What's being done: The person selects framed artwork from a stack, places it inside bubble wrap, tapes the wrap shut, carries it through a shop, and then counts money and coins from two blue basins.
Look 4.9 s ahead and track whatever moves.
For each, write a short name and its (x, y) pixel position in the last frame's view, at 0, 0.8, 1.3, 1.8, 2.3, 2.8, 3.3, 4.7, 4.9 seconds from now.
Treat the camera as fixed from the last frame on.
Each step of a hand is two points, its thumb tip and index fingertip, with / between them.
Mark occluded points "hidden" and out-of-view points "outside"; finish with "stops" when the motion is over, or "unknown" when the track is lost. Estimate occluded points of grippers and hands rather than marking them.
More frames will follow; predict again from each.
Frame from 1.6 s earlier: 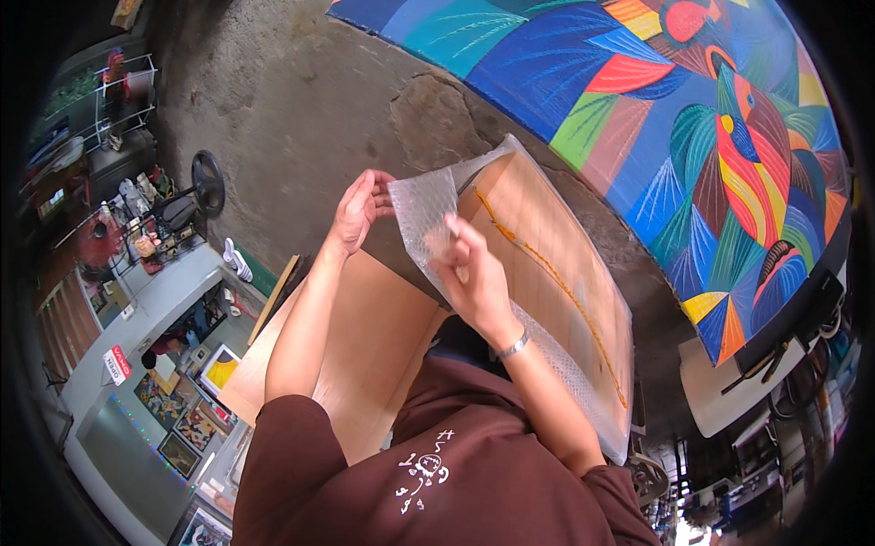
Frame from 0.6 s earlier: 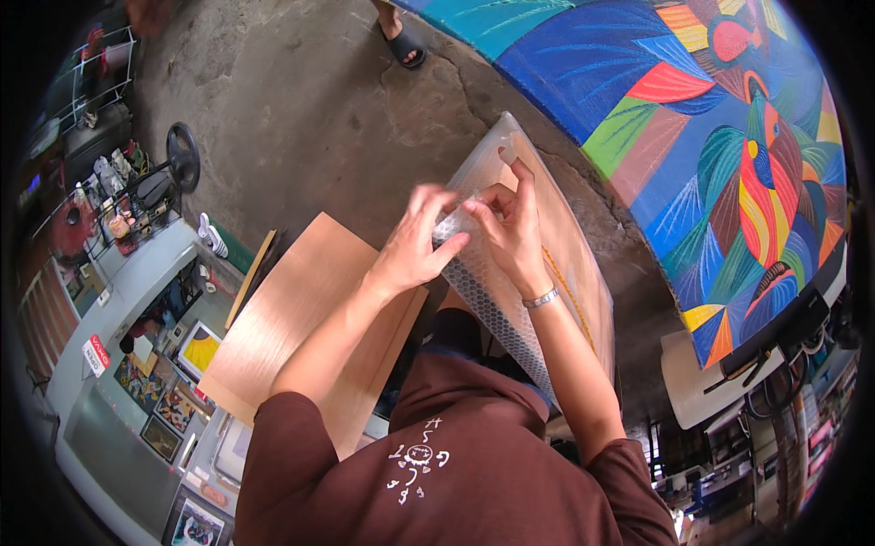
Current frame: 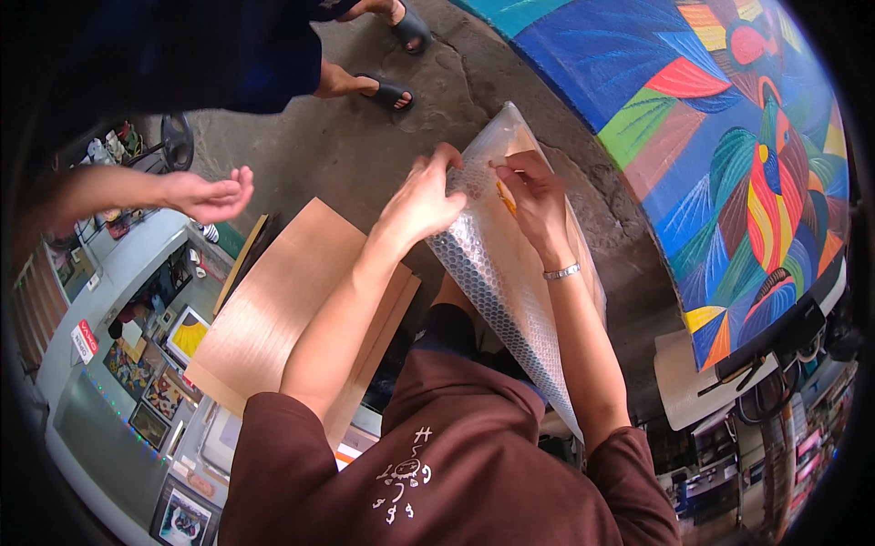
bubble-wrapped framed artwork: (517, 259) (533, 247) (549, 265) (534, 269) (567, 307) (548, 349) (472, 355) hidden hidden
left hand: (455, 194)/(448, 174) (450, 190)/(447, 187) (428, 195)/(437, 199) (399, 234)/(425, 229) (598, 356)/(585, 328) (522, 356)/(510, 327) (429, 413)/(449, 367) (618, 407)/(631, 392) (613, 432)/(621, 414)
right hand: (498, 174)/(498, 156) (450, 197)/(455, 193) (466, 207)/(478, 198) (580, 330)/(582, 331) (585, 359)/(584, 357) (560, 390)/(560, 375) (447, 370)/(455, 339) (592, 446)/(586, 442) (607, 432)/(603, 427)

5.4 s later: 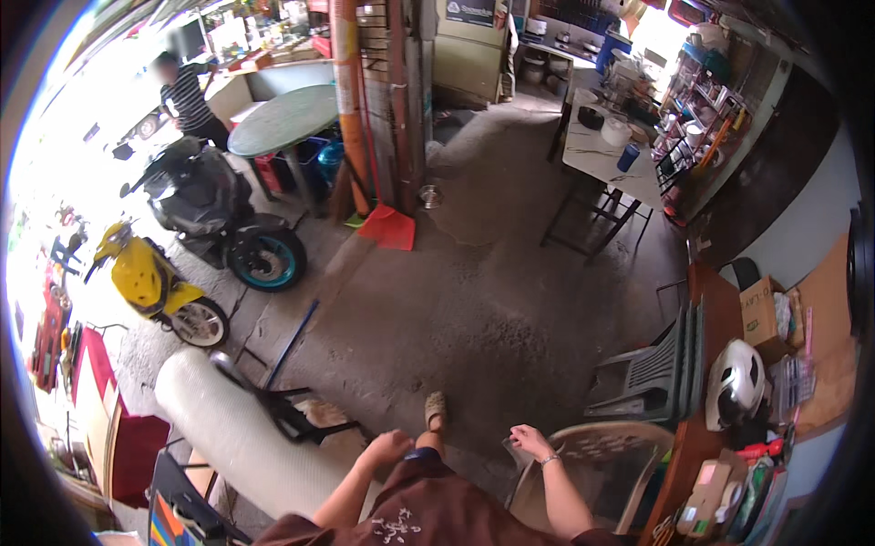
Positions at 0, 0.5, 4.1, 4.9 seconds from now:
left hand: (416, 442)/(410, 437) (437, 234)/(435, 238) outside (365, 9)/(362, 10)
right hand: (515, 433)/(513, 434) (513, 342)/(513, 348) (378, 7)/(380, 9) (380, 4)/(383, 6)

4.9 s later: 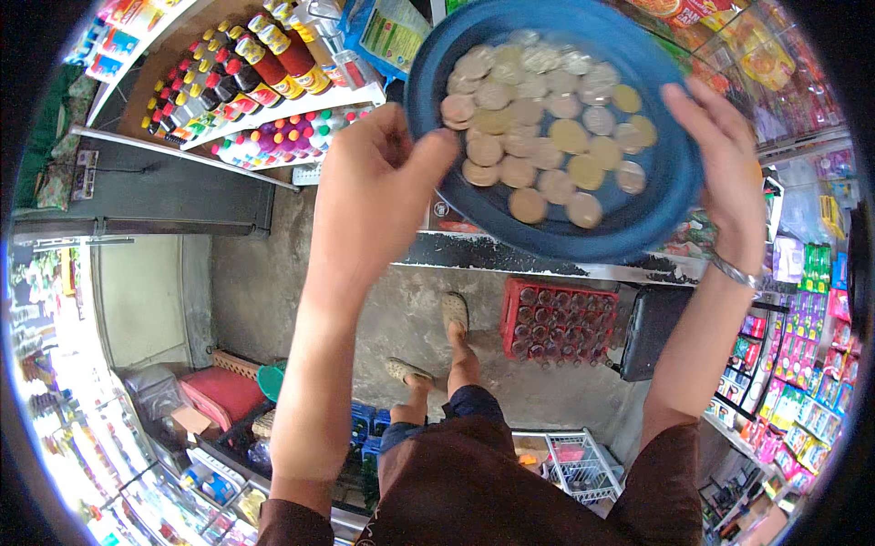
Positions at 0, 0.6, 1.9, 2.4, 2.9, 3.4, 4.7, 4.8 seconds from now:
shallow blue coin tray: (551, 130) (658, 274) (624, 219) stops
purple banknote: hidden (556, 113) (516, 302) (453, 337) (468, 332) (473, 343) (500, 329) (501, 327)
left hand: (452, 140)/(420, 170) (523, 181)/(525, 158) (475, 375)/(486, 326) (450, 344)/(438, 333) (476, 330)/(481, 318) (474, 345)/(484, 335) (517, 331)/(518, 320) (515, 330)/(518, 320)
right hand: (674, 87)/(661, 82) (712, 293)/(706, 286) (517, 394)/(528, 373) (647, 212)/(647, 206) (627, 223)/(634, 213) (588, 226)/(595, 208) (654, 222)/(643, 220) (639, 235)/(635, 231)

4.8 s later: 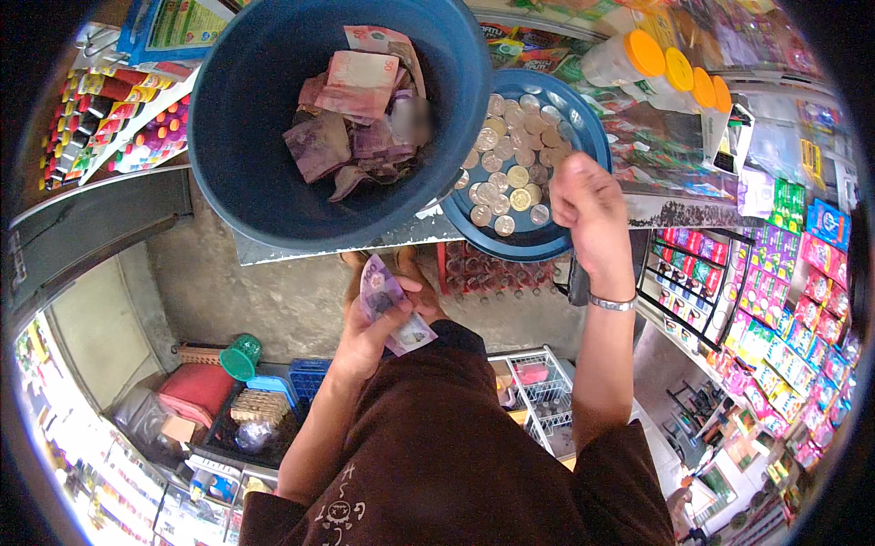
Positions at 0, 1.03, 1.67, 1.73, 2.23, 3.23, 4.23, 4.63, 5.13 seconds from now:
shallow blue coin tray: (522, 164) (522, 164) (522, 164) (521, 187) (372, 415) (258, 417) hidden hidden hidden
purple banknote: (392, 304) (418, 301) (482, 261) (488, 270) (345, 437) (383, 426) outside outside outside
small stack of coins: (555, 173) (531, 197) hidden hidden hidden (411, 430) hidden hidden hidden
left hand: (408, 306)/(413, 290) (435, 295)/(441, 282) (498, 239)/(494, 230) (503, 252)/(496, 243) (384, 430)/(379, 420) (371, 426)/(356, 415) outside outside outside
right hand: (553, 178)/(550, 171) (534, 207)/(539, 188) (540, 213)/(544, 197) (562, 218)/(570, 200) (680, 302)/(675, 314) (418, 436)/(399, 420) outside (419, 509)/(416, 505) (445, 371)/(449, 360)

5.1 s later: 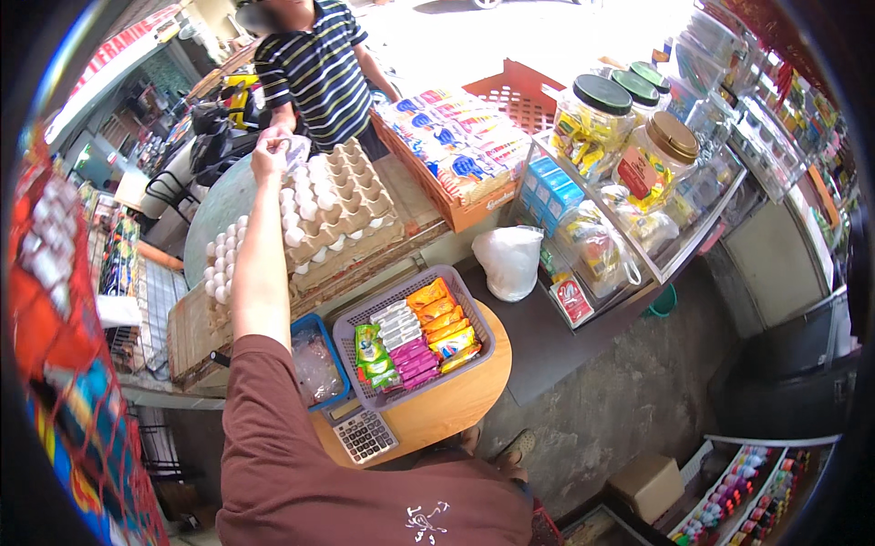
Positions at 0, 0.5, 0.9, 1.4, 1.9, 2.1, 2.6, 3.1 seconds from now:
left hand: (284, 142)/(277, 141) (281, 135)/(272, 138) (304, 310)/(306, 315) (390, 540)/(384, 534) outside (354, 545)/(354, 535) (289, 513)/(302, 515) (224, 479)/(245, 490)
right hand: (538, 497)/(536, 502) (530, 520)/(525, 521) (539, 494)/(539, 495) (524, 484)/(528, 483) (465, 494)/(472, 488) (415, 501)/(423, 495) (290, 496)/(298, 492) (264, 457)/(271, 454)

